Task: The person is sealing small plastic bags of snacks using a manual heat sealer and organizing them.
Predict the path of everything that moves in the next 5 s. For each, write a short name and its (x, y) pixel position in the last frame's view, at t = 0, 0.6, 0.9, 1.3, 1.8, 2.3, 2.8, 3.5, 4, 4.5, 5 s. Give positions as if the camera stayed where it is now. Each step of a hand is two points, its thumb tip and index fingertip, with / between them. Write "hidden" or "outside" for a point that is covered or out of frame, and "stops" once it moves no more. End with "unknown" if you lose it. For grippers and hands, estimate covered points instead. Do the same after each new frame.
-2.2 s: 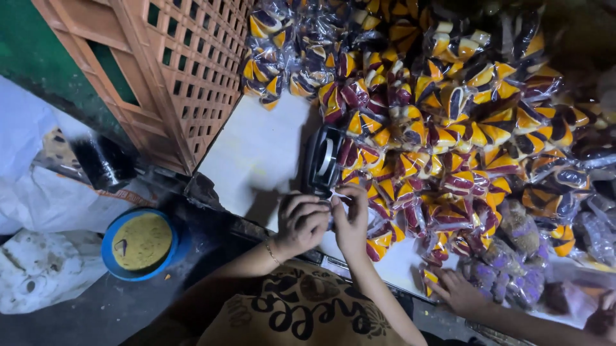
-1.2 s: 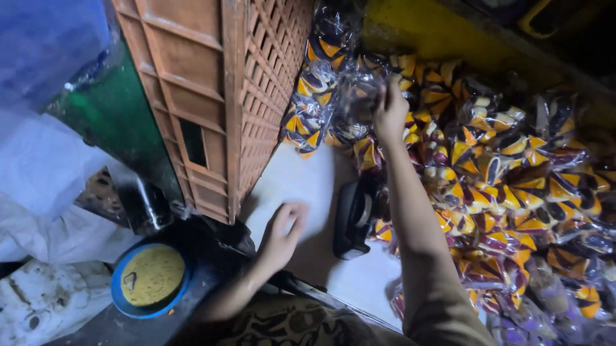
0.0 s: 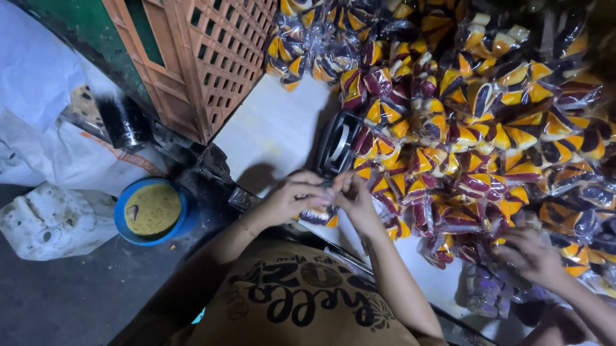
bagged orange and purple snack: (320, 210) (318, 214) (319, 218) (314, 210) (376, 172) hidden hidden hidden hidden hidden hidden
bagged orange and purple snack: (332, 62) (332, 62) (332, 62) (332, 62) (332, 62) (339, 64) (326, 74) (315, 234) (312, 233) (319, 221) (314, 212)
left hand: (324, 204)/(324, 201) (321, 213)/(312, 215) (315, 200)/(301, 207) (311, 188)/(299, 197) (308, 174)/(309, 172) (277, 182)/(284, 175) (323, 94)/(299, 49) (323, 226)/(313, 217) (323, 225)/(321, 217) (318, 206)/(307, 211) (309, 194)/(299, 197)
right hand: (325, 198)/(333, 184) (326, 212)/(324, 215) (331, 171)/(335, 175) (325, 204)/(326, 200) (371, 186)/(382, 164) (361, 63)/(360, 68) (360, 88)/(363, 80) (318, 220)/(317, 216) (320, 226)/(324, 215) (330, 205)/(337, 210) (331, 198)/(334, 198)

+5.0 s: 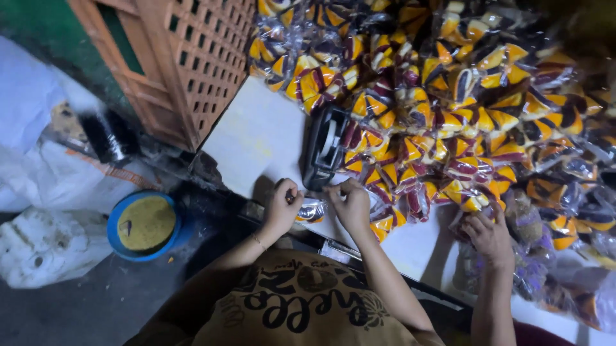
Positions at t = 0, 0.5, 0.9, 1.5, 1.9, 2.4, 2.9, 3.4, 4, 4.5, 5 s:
bagged orange and purple snack: (322, 44) (322, 44) (324, 43) (315, 54) (317, 164) (298, 229) (309, 231) (318, 215) (316, 216) (340, 198) (330, 208)
left hand: (302, 192)/(293, 196) (305, 176)/(298, 177) (268, 170)/(273, 168) (289, 106)/(284, 95) (323, 136)/(328, 143) (312, 211)/(305, 210) (314, 214)/(311, 207) (318, 212)/(311, 218) (310, 202)/(298, 213) (335, 182)/(318, 195) (315, 187)/(313, 190)
right hand: (324, 193)/(327, 193) (326, 213)/(321, 183) (341, 43)/(348, 42) (339, 42)/(350, 47) (332, 165)/(341, 145) (308, 212)/(308, 208) (314, 218)/(317, 203) (328, 205)/(325, 212) (319, 184)/(327, 188) (352, 193)/(350, 191) (325, 223)/(336, 191)

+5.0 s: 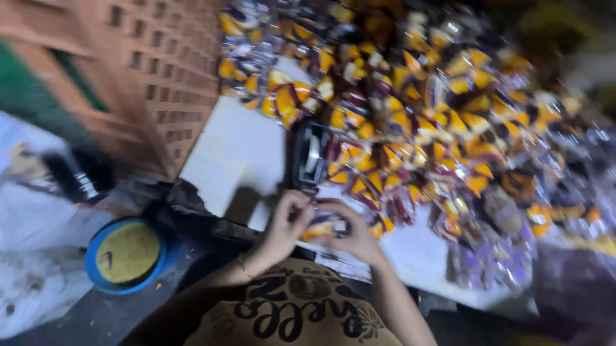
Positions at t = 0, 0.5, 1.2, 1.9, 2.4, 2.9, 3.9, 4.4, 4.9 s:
bagged orange and purple snack: hidden hidden (274, 142) (321, 211) (304, 240) (304, 237) (303, 229) (324, 232) hidden
left hand: (305, 206)/(303, 208) (230, 189)/(237, 185) (258, 141)/(253, 131) (303, 189)/(297, 172) (309, 228)/(301, 220) (309, 226)/(306, 215) (297, 212)/(291, 196) (319, 218)/(322, 202) (259, 202)/(259, 183)
right hand: (318, 239)/(326, 205) (315, 37)/(319, 29) (301, 120)/(304, 131) (329, 212)/(334, 193) (309, 219)/(308, 217) (311, 227)/(314, 220) (304, 189)/(306, 189) (328, 214)/(327, 195) (449, 136)/(439, 105)

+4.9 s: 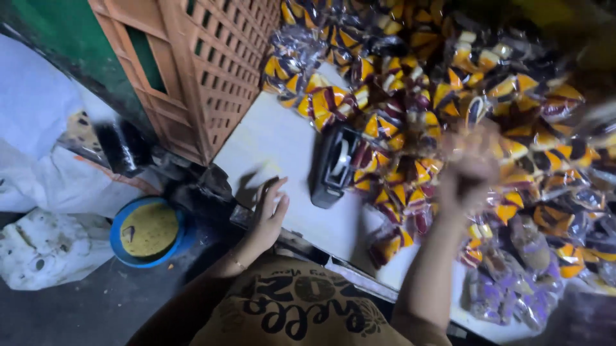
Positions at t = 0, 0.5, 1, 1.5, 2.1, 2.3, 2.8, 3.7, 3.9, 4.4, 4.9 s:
bagged orange and purple snack: (286, 77) (288, 61) (322, 206) (321, 236) (323, 230) (325, 235) (324, 236) (541, 119) hidden hidden hidden
bagged orange and purple snack: hidden hidden (288, 83) (288, 83) (288, 83) (288, 83) (288, 83) (288, 83) (288, 83) (287, 113) (309, 236)
left hand: (287, 200)/(289, 182) (265, 170)/(263, 152) (309, 184)/(306, 189) (325, 232)/(323, 229) (327, 235)/(324, 233) (333, 231)/(321, 234) (319, 220)/(308, 226) (299, 196)/(302, 204) (278, 199)/(278, 175) (277, 148)/(257, 123) (329, 216)/(327, 213)
right hand: (490, 164)/(484, 133) (307, 60)/(307, 66) (313, 206)/(322, 194) (333, 220)/(331, 211) (333, 237)/(332, 233) (337, 224)/(339, 229) (331, 211)/(334, 213) (476, 146)/(472, 126) (299, 88)/(321, 81) (306, 95)/(308, 98) (320, 233)/(316, 232)

